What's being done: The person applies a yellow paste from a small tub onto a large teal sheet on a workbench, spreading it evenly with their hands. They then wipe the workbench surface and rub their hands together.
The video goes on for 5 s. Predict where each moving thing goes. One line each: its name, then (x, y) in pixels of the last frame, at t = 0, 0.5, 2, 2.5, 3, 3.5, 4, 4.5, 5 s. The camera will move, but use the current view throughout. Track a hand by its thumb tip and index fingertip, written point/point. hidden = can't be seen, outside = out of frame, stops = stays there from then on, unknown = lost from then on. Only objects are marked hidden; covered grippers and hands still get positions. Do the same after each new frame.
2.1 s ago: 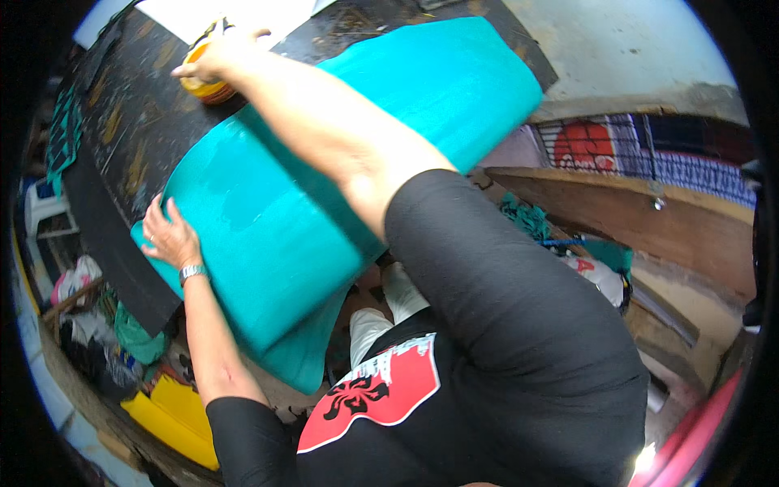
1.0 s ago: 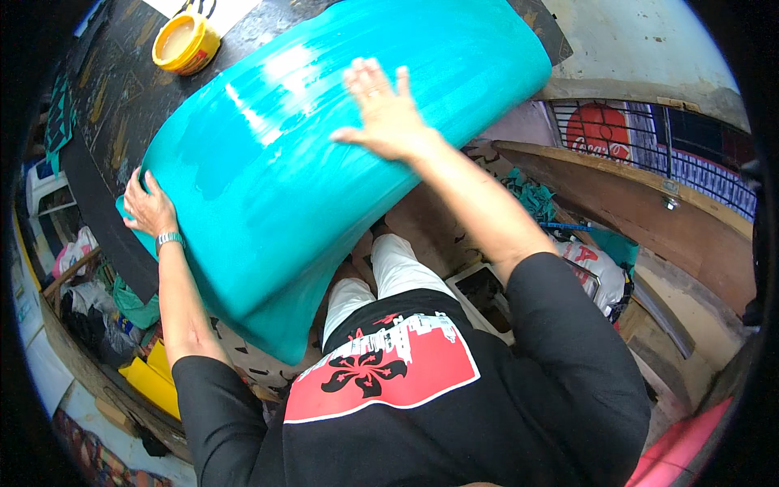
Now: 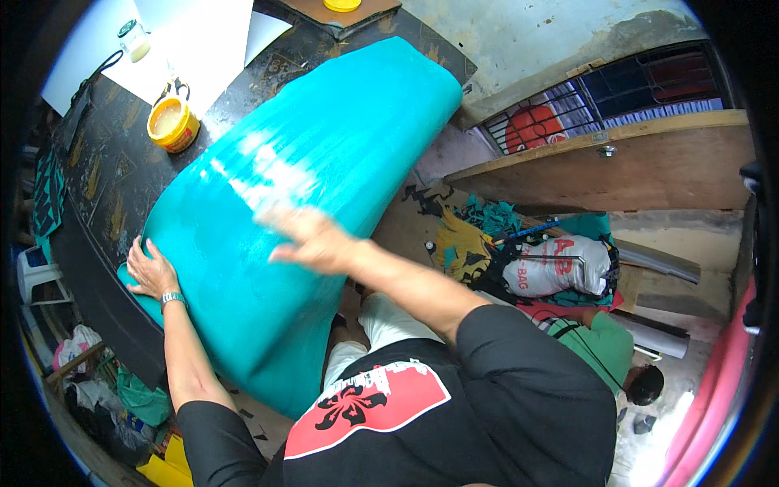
large teal sheet: (298, 201) (297, 188) (310, 172) (293, 192) (278, 217) stops
left hand: (148, 241)/(137, 238) (143, 250)/(131, 247) (175, 197)/(160, 199) (201, 166)/(180, 169) (206, 252)/(175, 230) (213, 242)/(181, 224) (214, 242)/(181, 224) (212, 246)/(180, 227) (206, 282)/(183, 265)
right hand: (278, 267)/(266, 218) (454, 102)/(475, 82) (426, 33)/(421, 15) (346, 165)/(337, 110) (310, 113)/(317, 84) (152, 112)/(179, 99) (185, 128)/(213, 163) (277, 124)/(287, 80) (215, 183)/(222, 128)

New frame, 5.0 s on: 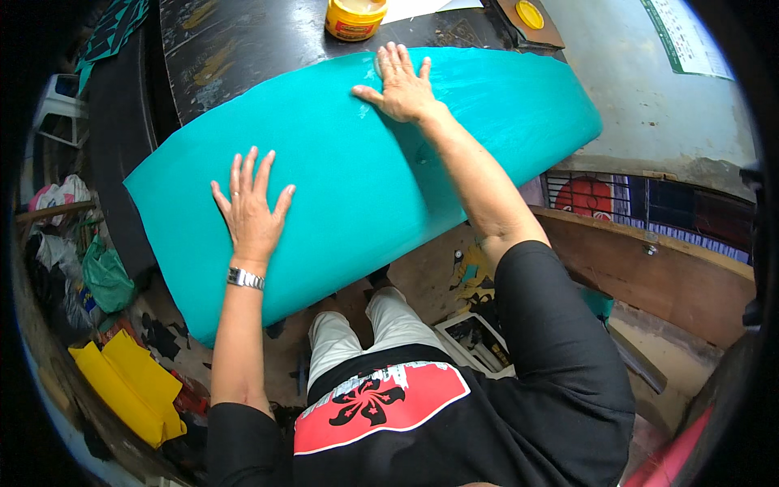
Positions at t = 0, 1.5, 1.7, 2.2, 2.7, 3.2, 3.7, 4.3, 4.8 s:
left hand: (289, 187)/(271, 155) (307, 190)/(285, 153) (306, 190)/(282, 153) (297, 216)/(278, 181) (298, 227)/(282, 199) (298, 216)/(284, 184) unknown
right hand: (353, 93)/(384, 48) (345, 24)/(366, 59) (444, 66)/(413, 77) (354, 132)/(373, 79) (177, 194)/(193, 169) outside/(364, 8) (386, 43)/(360, 82) (361, 140)/(394, 89) (230, 190)/(250, 117)

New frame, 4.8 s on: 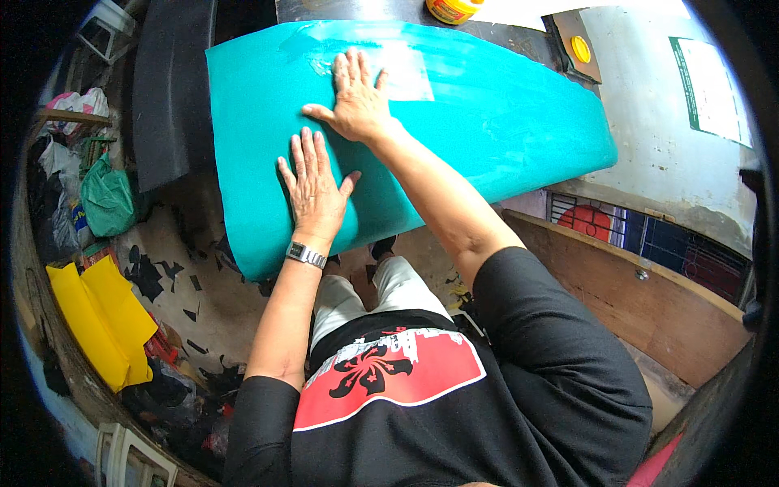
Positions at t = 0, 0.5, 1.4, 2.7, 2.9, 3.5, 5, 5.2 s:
left hand: (353, 173)/(314, 134) (351, 168)/(314, 128) (324, 151)/(298, 121) (324, 128)/(304, 105) (326, 125)/(307, 102) (334, 204)/(333, 175) (342, 128)/(328, 91) (334, 123)/(320, 91)
right hand: (303, 111)/(344, 54) (474, 95)/(429, 82) (404, 130)/(424, 93) (437, 23)/(437, 43) (475, 121)/(457, 113) (348, 149)/(380, 99) outside outside

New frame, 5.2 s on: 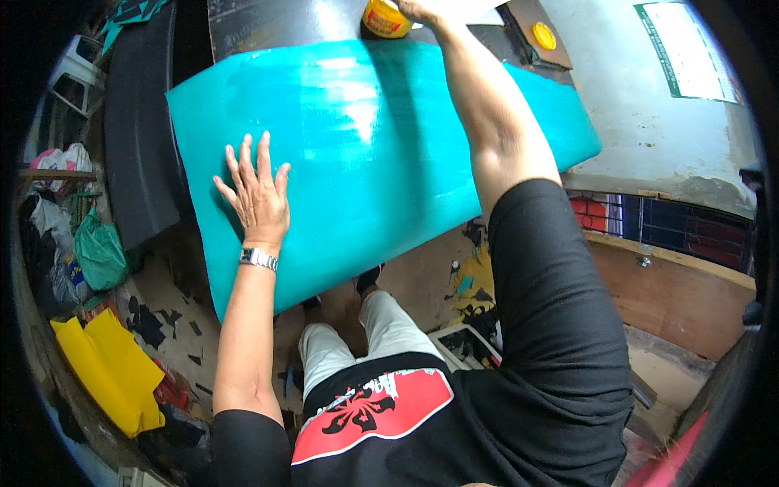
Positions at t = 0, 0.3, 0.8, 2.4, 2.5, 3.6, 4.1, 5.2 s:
large teal sheet: (359, 152) (359, 152) (359, 152) (344, 163) (344, 165) (369, 140) (358, 149) (371, 148)
left hand: (286, 166)/(266, 136) (278, 162)/(260, 134) (276, 159)/(254, 133) (203, 224)/(217, 230) (204, 223)/(217, 229) (222, 216)/(231, 219) (229, 216)/(238, 220) (245, 193)/(253, 208)
right hand: outside/(389, 2) (369, 14)/(378, 35) (461, 186)/(492, 154) (420, 206)/(457, 174) (417, 206)/(453, 171) (456, 87)/(456, 76) (385, 9)/(389, 18) (294, 253)/(316, 189)

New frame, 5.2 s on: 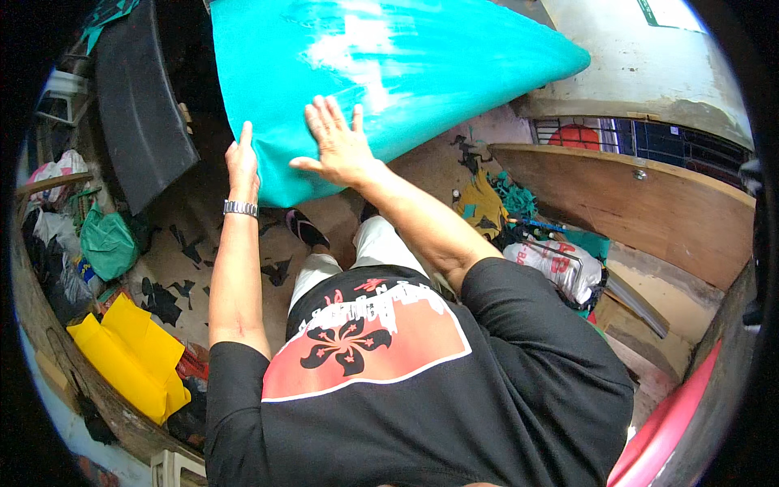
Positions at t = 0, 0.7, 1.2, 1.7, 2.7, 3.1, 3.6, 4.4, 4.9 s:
large teal sheet: (359, 79) (353, 78) (367, 71) (377, 77) (363, 82) (356, 86) (353, 107) (341, 75) (340, 75)
left hand: (248, 122)/(256, 137) (254, 123)/(261, 143) (251, 126)/(256, 135) (271, 101)/(262, 105) (269, 90)/(255, 90) (267, 82)/(255, 82) (270, 46)/(255, 45) (240, 46)/(215, 49) (250, 52)/(227, 54)
right hand: (297, 162)/(313, 105) (292, 119)/(313, 76) (289, 105)/(291, 81) (420, 73)/(434, 64) (401, 4)/outside outside outside (397, 72)/(418, 45) (452, 63)/(454, 54)

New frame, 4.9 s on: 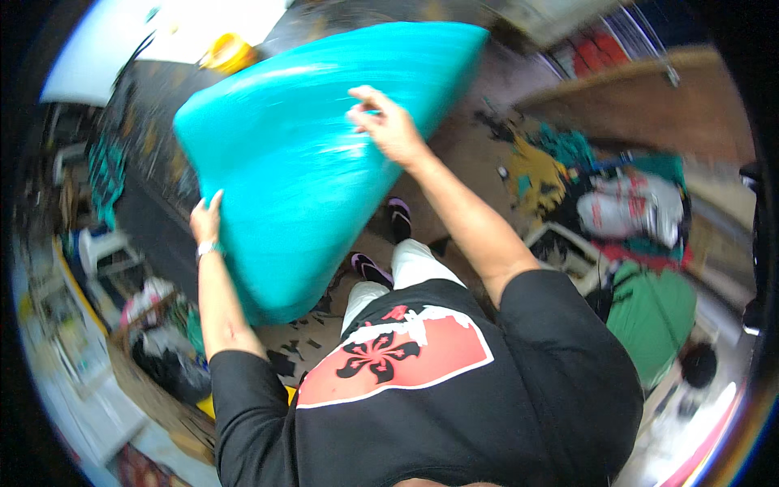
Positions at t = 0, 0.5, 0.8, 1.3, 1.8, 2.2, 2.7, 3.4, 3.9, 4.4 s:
large teal sheet: (304, 152) (294, 183) (284, 183) (281, 177) (268, 178) (239, 199) (220, 192) (212, 192) stops
small yellow paste tub: (229, 55) (229, 55) (229, 55) (250, 39) (257, 28) stops
left hand: (219, 192)/(208, 199) (216, 202)/(212, 204) (217, 200)/(215, 204) (215, 197)/(212, 204) (189, 173)/(184, 175) (187, 180)/(185, 182) (186, 183)/(183, 192) (187, 187)/(186, 195) stops
right hand: (347, 117)/(353, 96) (251, 121)/(257, 109) (233, 92)/(249, 57) (239, 48)/(248, 4) (243, 30)/(256, 18) (235, 62)/(257, 51) (242, 86)/(277, 56) (237, 82)/(272, 49) unknown

